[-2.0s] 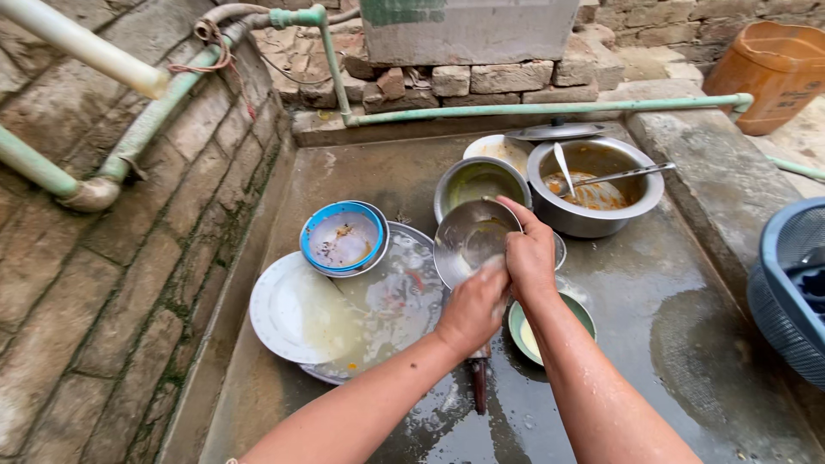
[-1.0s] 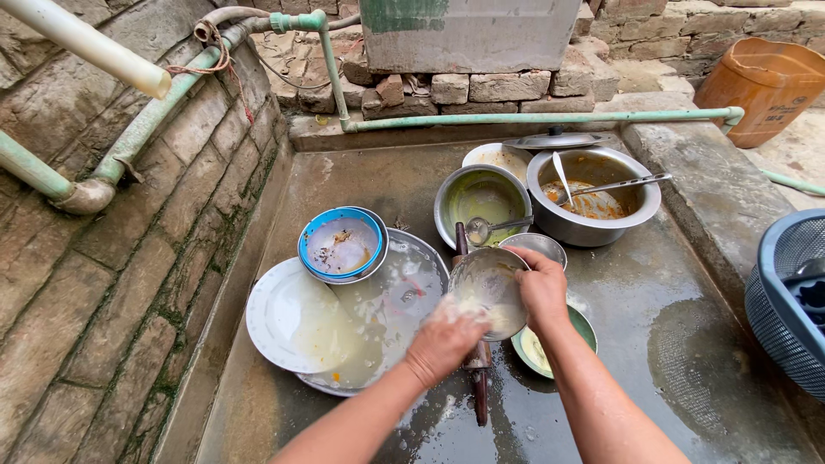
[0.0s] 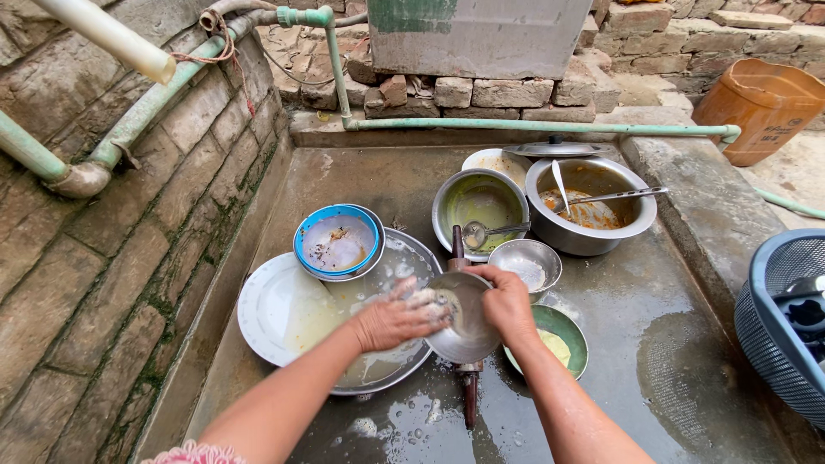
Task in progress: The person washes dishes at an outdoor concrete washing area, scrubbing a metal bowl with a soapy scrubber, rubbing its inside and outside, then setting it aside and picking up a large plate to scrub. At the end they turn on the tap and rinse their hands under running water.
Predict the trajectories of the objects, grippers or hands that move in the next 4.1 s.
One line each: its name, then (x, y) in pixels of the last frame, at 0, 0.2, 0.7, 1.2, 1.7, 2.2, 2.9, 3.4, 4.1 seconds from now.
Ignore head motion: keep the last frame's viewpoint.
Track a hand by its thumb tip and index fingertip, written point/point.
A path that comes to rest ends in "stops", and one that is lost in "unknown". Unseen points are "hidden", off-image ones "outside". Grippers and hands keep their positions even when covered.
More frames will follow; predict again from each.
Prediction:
small steel bowl: (462, 317) (452, 329) (478, 304) (475, 322) (480, 307) (485, 304) (481, 308) (484, 305) (450, 347)
dark soapy scrubber: (441, 304) (436, 297) (452, 321) (451, 311) (474, 328) (490, 324) (459, 305) (471, 328) (457, 293)
left hand: (412, 327)/(450, 322) (414, 319)/(446, 305) (464, 343)/(481, 329) (434, 333)/(462, 329) (495, 371)/(492, 335) (508, 348)/(500, 324) (492, 339)/(475, 312) (476, 346)/(469, 350) (451, 305)/(442, 290)
right hand: (486, 297)/(465, 271) (481, 304)/(456, 278) (512, 293)/(496, 260) (499, 305)/(477, 274) (504, 283)/(499, 262) (512, 283)/(510, 261) (507, 285)/(505, 267) (510, 284)/(509, 265) (460, 304)/(455, 290)

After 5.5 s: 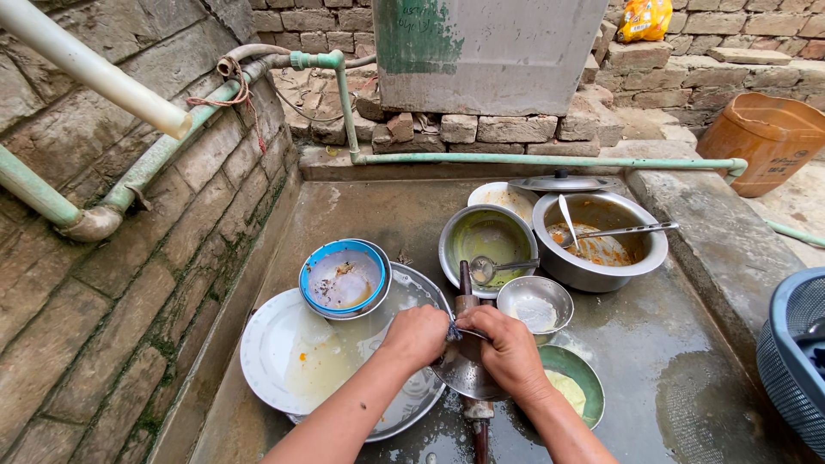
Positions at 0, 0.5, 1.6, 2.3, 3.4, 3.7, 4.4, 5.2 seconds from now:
small steel bowl: (469, 361) (467, 312) (486, 316) (477, 327) (464, 334) (468, 344) (468, 330) (481, 322)
dark soapy scrubber: (452, 330) (466, 348) (420, 323) (489, 354) (494, 335) (467, 293) (461, 302) (452, 313)
left hand: (433, 339)/(434, 335) (460, 321)/(465, 333) (433, 318)/(429, 299) (505, 345)/(506, 311) (511, 330)/(516, 310) (468, 285)/(468, 293) (502, 335)/(508, 300) (451, 300)/(450, 271)
right hand: (478, 337)/(463, 323) (497, 300)/(489, 285) (535, 315)/(519, 309) (522, 312)/(504, 305) (509, 311)/(494, 304) (508, 308)/(488, 303) (520, 311)/(503, 300) (529, 300)/(511, 295)

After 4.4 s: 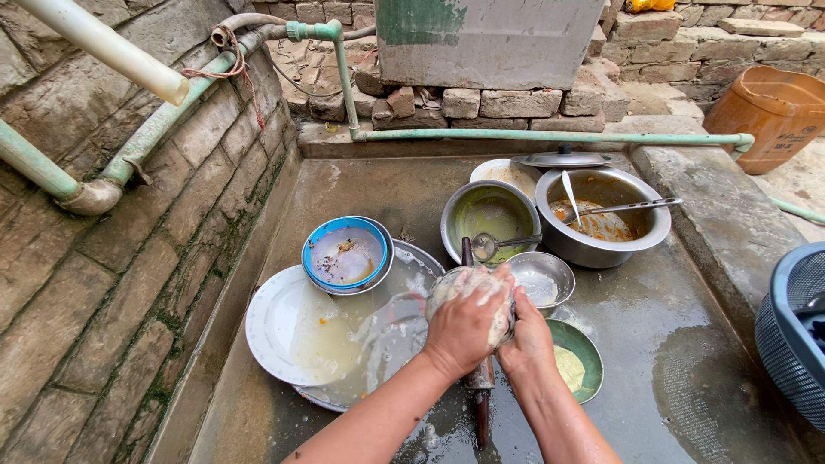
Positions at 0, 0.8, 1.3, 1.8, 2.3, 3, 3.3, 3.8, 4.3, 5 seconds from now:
small steel bowl: (469, 307) (482, 298) (477, 331) (472, 302) (466, 328) (469, 306) (462, 314) (474, 317) (482, 305) (457, 332)
dark soapy scrubber: (462, 278) (454, 289) hidden hidden hidden (431, 317) (435, 322) (441, 330) (447, 338) (422, 313)
left hand: (504, 310)/(510, 276) (453, 275)/(452, 248) (493, 280)/(490, 281) (434, 239)/(452, 250) (467, 273)/(462, 282) (429, 248)/(436, 262) (446, 254)/(449, 280) (439, 253)/(446, 279) (424, 271)/(453, 275) (446, 234)/(448, 262)
right hand: (521, 287)/(505, 277) (530, 276)/(513, 271) (492, 288)/(482, 303) (511, 273)/(514, 301) (472, 294)/(471, 308) (513, 276)/(503, 299) (487, 278)/(490, 306) (517, 271)/(514, 299) (528, 285)/(501, 275) (486, 312)/(474, 298)

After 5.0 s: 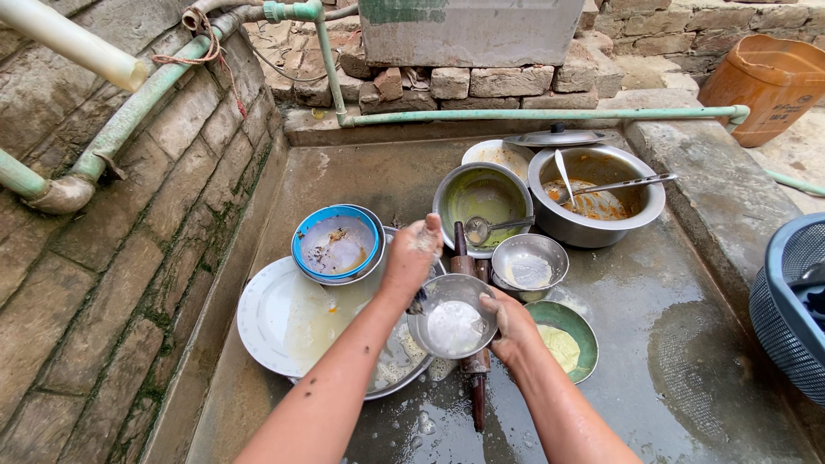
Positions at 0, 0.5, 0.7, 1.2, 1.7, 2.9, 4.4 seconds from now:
small steel bowl: (454, 317) (486, 296) (479, 296) (486, 289) (484, 293) (465, 334) (470, 317)
dark soapy scrubber: (416, 300) (490, 320) (502, 308) (513, 317) (488, 315) hidden hidden
left hand: (438, 220)/(442, 248) (495, 349)/(494, 328) (514, 349)/(510, 317) (500, 338)/(518, 314) (492, 332)/(487, 321) (463, 274)/(466, 268) (446, 291)/(440, 291)
right hand: (482, 296)/(469, 283) (516, 274)/(512, 257) (509, 277)/(504, 258) (518, 271)/(516, 252) (508, 271)/(508, 251) (483, 291)/(475, 274) (494, 290)/(476, 274)

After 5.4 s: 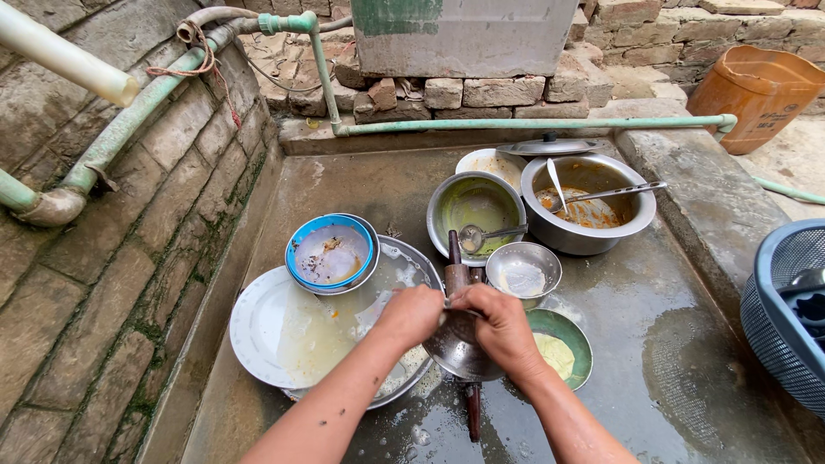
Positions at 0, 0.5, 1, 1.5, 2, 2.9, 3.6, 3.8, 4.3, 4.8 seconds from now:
small steel bowl: (464, 343) (469, 290) (530, 274) (511, 291) stops
dark soapy scrubber: hidden (470, 335) (447, 322) (382, 315) (308, 349) (322, 376) (436, 374) (448, 396) (475, 369) (423, 258)
large white plate: (290, 329) (290, 329) (290, 329) (290, 329) (294, 328) (316, 328) (402, 337) (438, 319) (457, 312) (435, 328)
left hand: (428, 316)/(430, 315) (468, 313)/(474, 325) (449, 309)/(456, 313) (391, 320)/(394, 310) (295, 348)/(302, 340) (301, 379)/(309, 370) (412, 382)/(413, 372) (434, 407)/(435, 383) (475, 414)/(477, 350) (442, 293)/(423, 247)
right hand: (476, 316)/(457, 303) (501, 276)/(499, 261) (549, 273)/(566, 249) (533, 282)/(554, 262) (434, 333)/(431, 315) (416, 359)/(411, 346) (477, 314)/(458, 319) (507, 314)/(492, 309) (538, 304)/(513, 296) (517, 316)/(492, 312)

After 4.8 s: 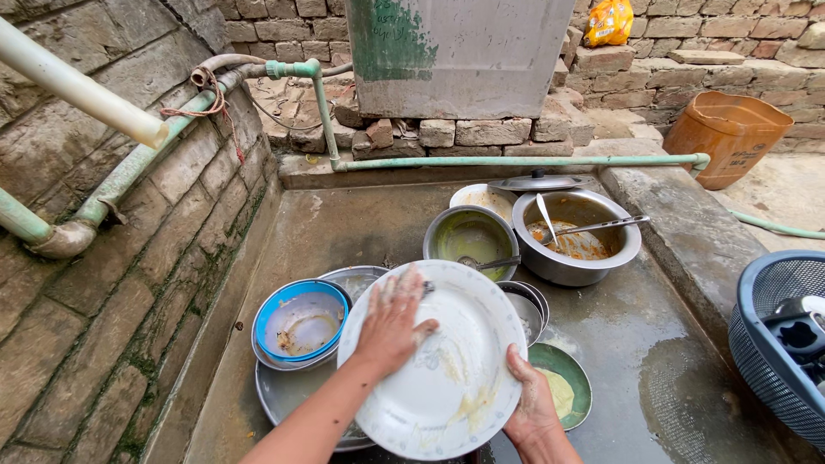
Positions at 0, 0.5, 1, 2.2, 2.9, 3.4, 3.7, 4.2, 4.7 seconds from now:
dark soapy scrubber: (419, 289) (487, 356) (400, 311) (470, 352) (374, 308) (410, 313) (434, 316) (415, 325) (426, 317)
large white plate: (432, 360) (436, 360) (406, 376) (391, 394) (394, 387) (395, 398) (397, 385) (453, 346) (430, 367)
left hand: (438, 324)/(419, 278) (494, 394)/(486, 343) (408, 290)/(395, 265) (475, 344)/(463, 343) (365, 281)/(364, 290) (490, 369)/(472, 367) (445, 288)/(435, 294) (427, 330)/(408, 297) (449, 337)/(440, 293)
right hand: (513, 347)/(488, 344) (516, 350)/(489, 343) (486, 367)/(461, 366) (456, 403)/(446, 372) (460, 405)/(455, 360) (456, 406)/(449, 380) (470, 398)/(463, 355) (521, 362)/(522, 343) (507, 366)/(498, 355)

